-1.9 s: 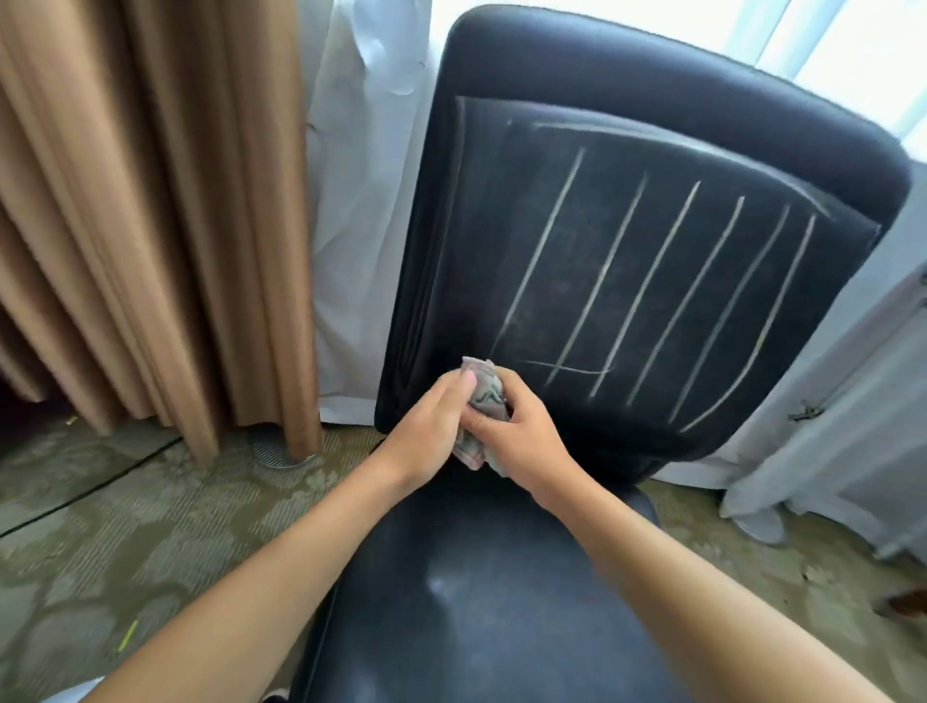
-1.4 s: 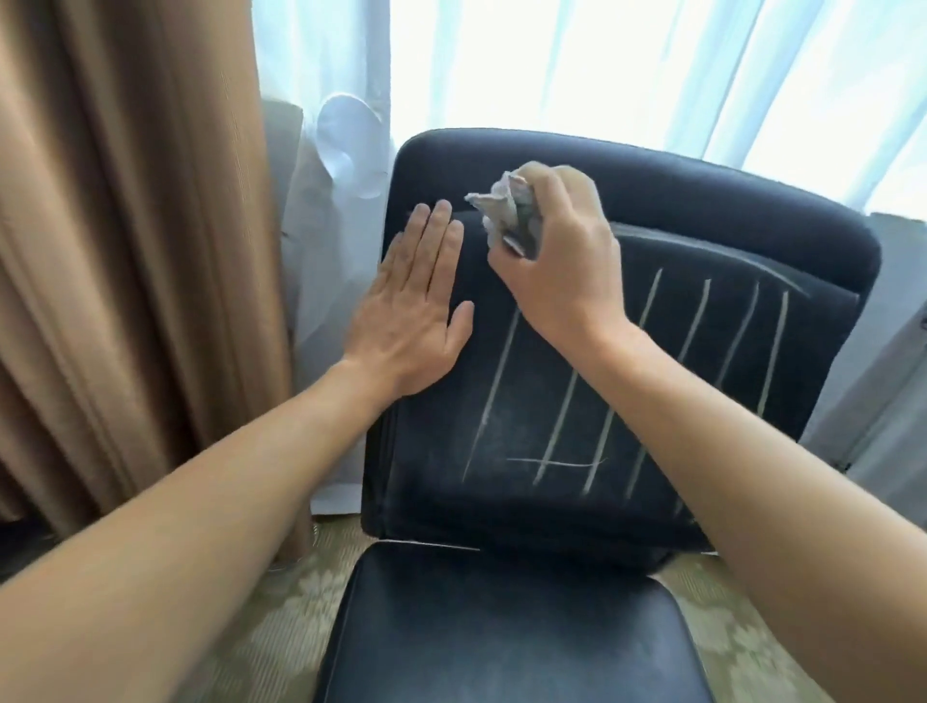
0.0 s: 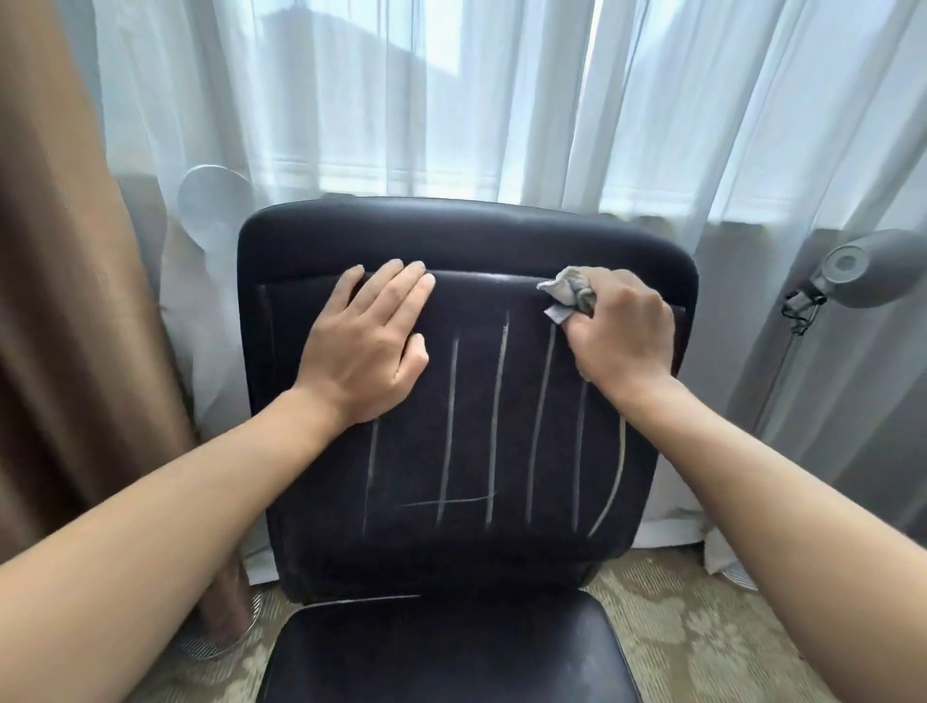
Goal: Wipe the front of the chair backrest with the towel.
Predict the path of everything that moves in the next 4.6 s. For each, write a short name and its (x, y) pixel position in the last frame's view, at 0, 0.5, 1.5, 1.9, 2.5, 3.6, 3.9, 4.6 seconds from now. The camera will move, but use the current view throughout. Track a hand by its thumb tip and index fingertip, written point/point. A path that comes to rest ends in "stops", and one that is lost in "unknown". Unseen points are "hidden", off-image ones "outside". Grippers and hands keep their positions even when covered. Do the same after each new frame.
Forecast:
small grey-white towel: (571, 291) (602, 304) (625, 344) (605, 461) (589, 463) (601, 621) (588, 548) (564, 417)
left hand: (410, 331)/(419, 276) (403, 327)/(417, 282) (447, 364)/(418, 286) (450, 363)/(421, 283) (451, 366)/(421, 282) (454, 379)/(417, 284) stops
right hand: (564, 303)/(578, 281) (587, 332)/(602, 300) (628, 369)/(630, 339) (608, 490)/(611, 467) (590, 481)/(604, 460) (587, 635)/(605, 621) (577, 586)/(591, 536) (562, 441)/(577, 417)

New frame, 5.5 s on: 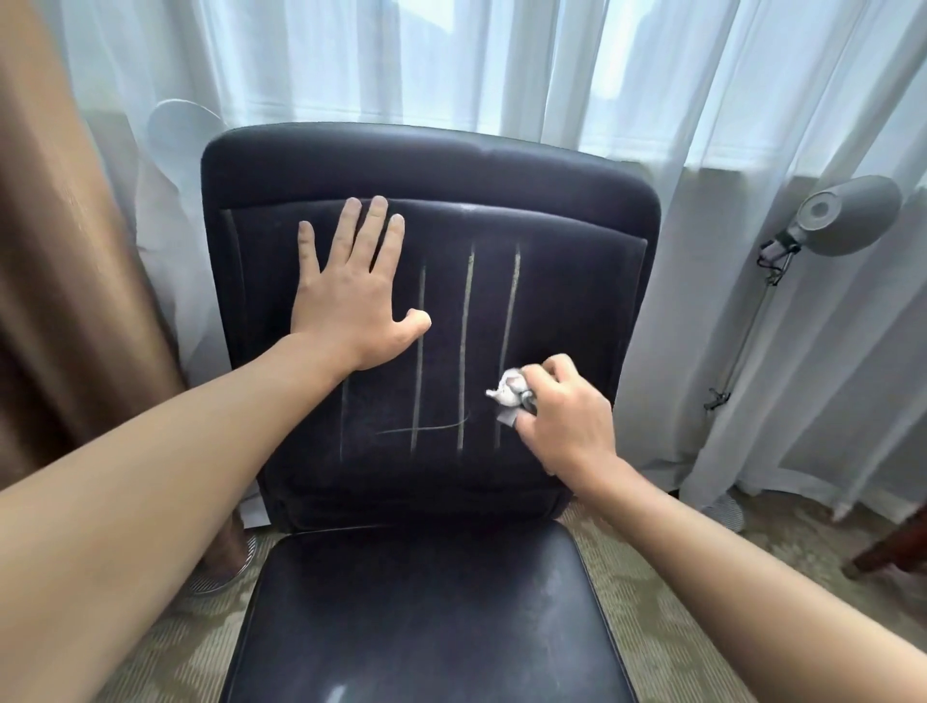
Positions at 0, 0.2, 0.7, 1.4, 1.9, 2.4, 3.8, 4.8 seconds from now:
small grey-white towel: (513, 393) (545, 252) (509, 453) (485, 427) (506, 235) (472, 450) (466, 351) (465, 348)
left hand: (423, 307)/(392, 213) (421, 308)/(390, 212) (422, 307)/(391, 212) (422, 308)/(392, 214) (421, 310)/(390, 215) (412, 312)/(387, 217) (415, 300)/(383, 229) (406, 314)/(382, 228)
right hand: (511, 413)/(530, 393) (533, 273)/(557, 248) (512, 481)/(525, 460) (489, 452)/(496, 427) (503, 252)/(521, 229) (470, 464)/(484, 448) (463, 378)/(475, 347) (462, 362)/(470, 338)

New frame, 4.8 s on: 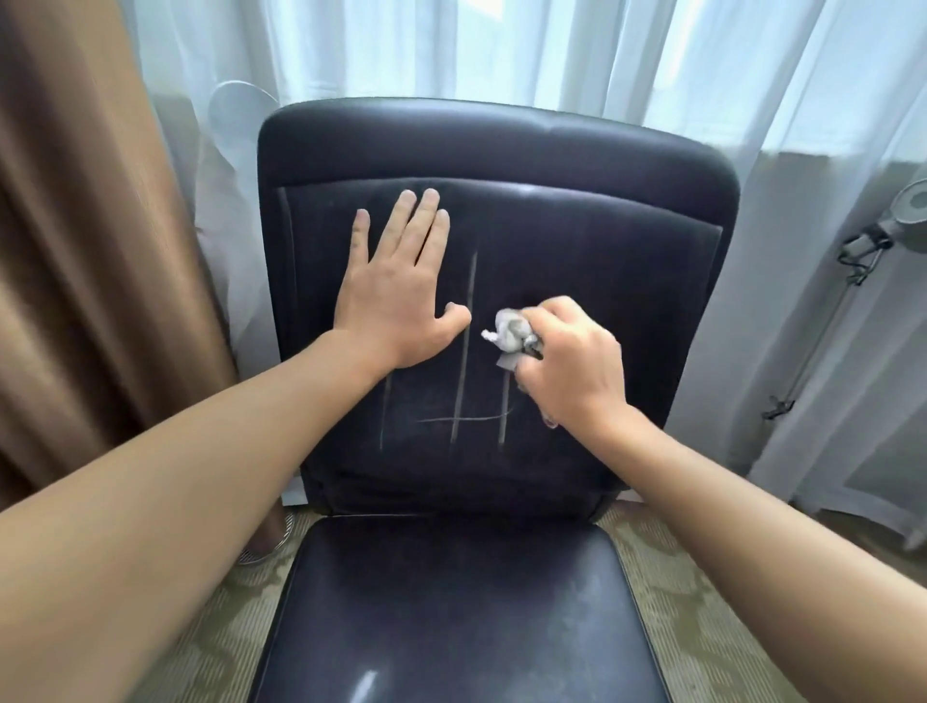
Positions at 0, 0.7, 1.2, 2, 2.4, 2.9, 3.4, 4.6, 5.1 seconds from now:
small grey-white towel: (514, 338) (492, 447) (479, 449) (451, 338) (458, 309) (458, 495) (446, 419) (425, 305) (420, 478)
left hand: (454, 300)/(433, 209) (454, 303)/(434, 208) (455, 305)/(434, 212) (390, 336)/(359, 240) (387, 338)/(357, 240) (387, 338)/(357, 239) (387, 335)/(358, 238) (377, 336)/(359, 240) (371, 339)/(359, 243)
right hand: (510, 353)/(520, 328) (495, 464)/(501, 447) (485, 477)/(496, 446) (457, 361)/(469, 342) (449, 328)/(466, 307) (465, 518)/(463, 498) (448, 432)/(456, 413) (423, 322)/(439, 307) (422, 502)/(429, 484)

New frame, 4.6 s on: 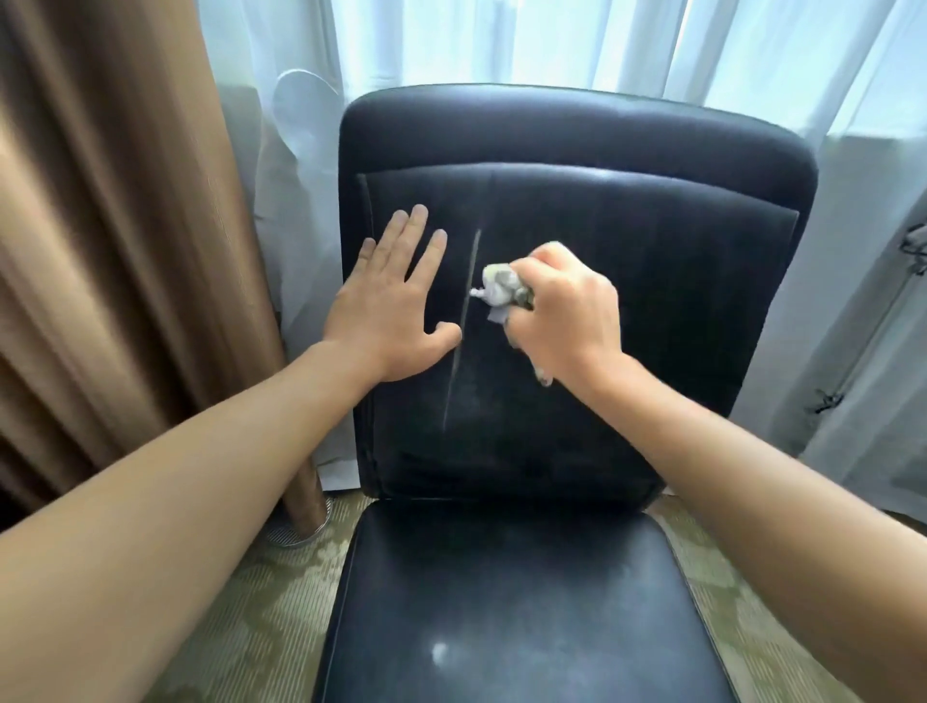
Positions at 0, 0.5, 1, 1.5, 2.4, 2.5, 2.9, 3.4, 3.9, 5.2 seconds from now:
small grey-white towel: (503, 290) (477, 464) (461, 211) (460, 404) (470, 466) (468, 448) (442, 193) (504, 218) (461, 456) (602, 479)
left hand: (451, 321)/(436, 225) (447, 324)/(434, 228) (431, 322)/(431, 225) (419, 324)/(426, 227) (402, 334)/(427, 226) (403, 333)/(427, 227) (382, 344)/(406, 248) (351, 421)/(370, 336) (376, 532)/(382, 451) (434, 590)/(438, 543)
right hand: (501, 307)/(515, 293) (480, 487)/(485, 469) (455, 228)/(464, 212) (459, 411)/(466, 399) (477, 474)/(472, 465) (467, 456)/(473, 442) (433, 219)/(456, 197) (512, 249)/(514, 208) (467, 464)/(473, 444) (632, 488)/(618, 475)

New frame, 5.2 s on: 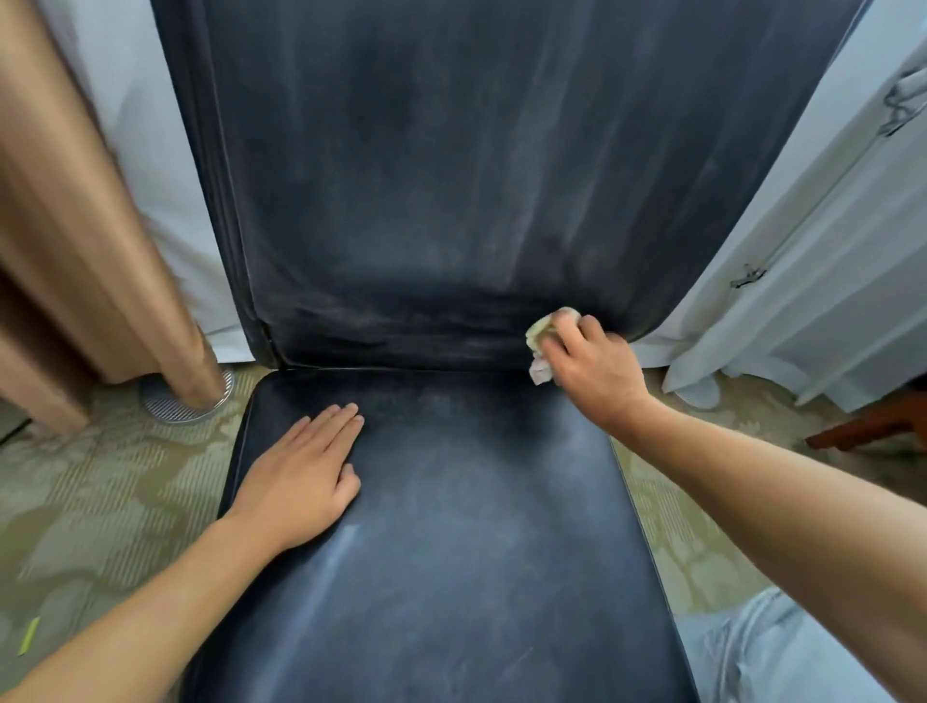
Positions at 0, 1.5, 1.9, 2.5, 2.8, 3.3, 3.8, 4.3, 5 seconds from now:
small grey-white towel: (545, 345) (326, 360) (568, 376) (312, 394) (494, 387) (300, 313) (270, 253) (218, 218) (219, 248)
left hand: (350, 465)/(355, 416) (352, 452)/(357, 416) (347, 452)/(334, 388) (328, 461)/(307, 383) (330, 458)/(309, 388) (260, 357)/(252, 316) (259, 334)/(257, 317) (253, 329)/(245, 293) (256, 339)/(239, 260)
right hand: (576, 354)/(563, 340) (308, 371)/(322, 367) (576, 390)/(598, 401) (338, 419)/(355, 403) (500, 405)/(519, 399) (317, 283)/(342, 289) (280, 251)/(311, 247) (238, 199)/(277, 205) (268, 263)/(263, 257)

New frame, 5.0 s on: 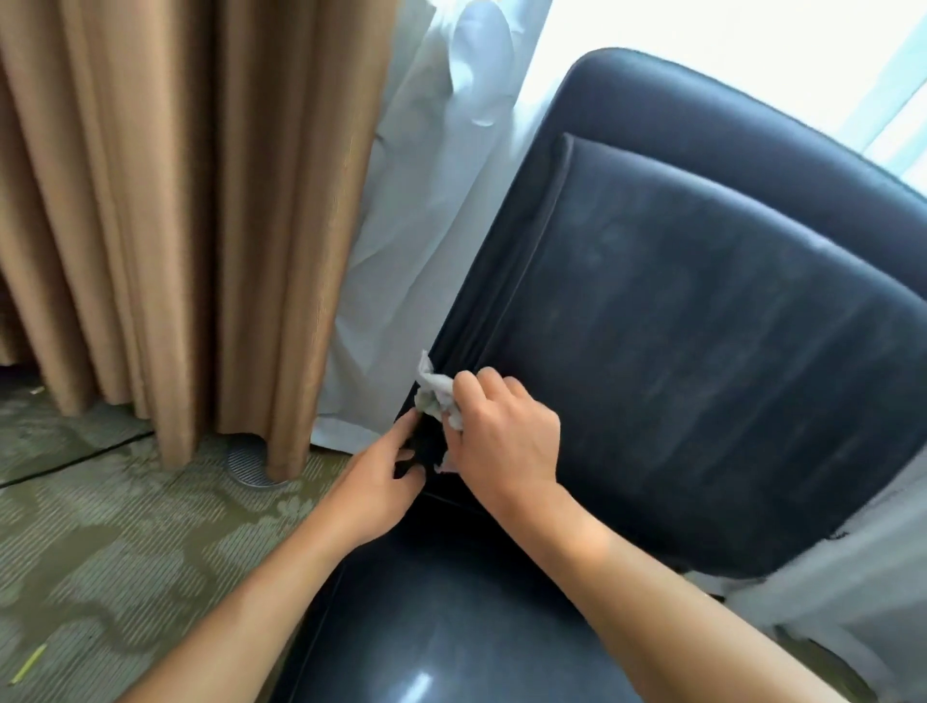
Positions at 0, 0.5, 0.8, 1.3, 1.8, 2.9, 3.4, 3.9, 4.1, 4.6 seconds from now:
small grey-white towel: (439, 397) (652, 147) (867, 340) (918, 366) outside outside outside outside (854, 659) (918, 537)
black leather swivel chair: (608, 457) (608, 457) (608, 457) (608, 457) (688, 529) (742, 508) outside outside outside outside
left hand: (420, 466)/(433, 401) (415, 481)/(429, 405) (441, 564)/(456, 504) (629, 382)/(661, 294) (734, 387)/(719, 305) (825, 488)/(875, 380) outside outside outside (871, 504)/outside
right hand: (464, 417)/(470, 415) (700, 155)/(711, 164) (912, 356)/(918, 366) outside outside outside outside outside (849, 681)/(859, 675) outside

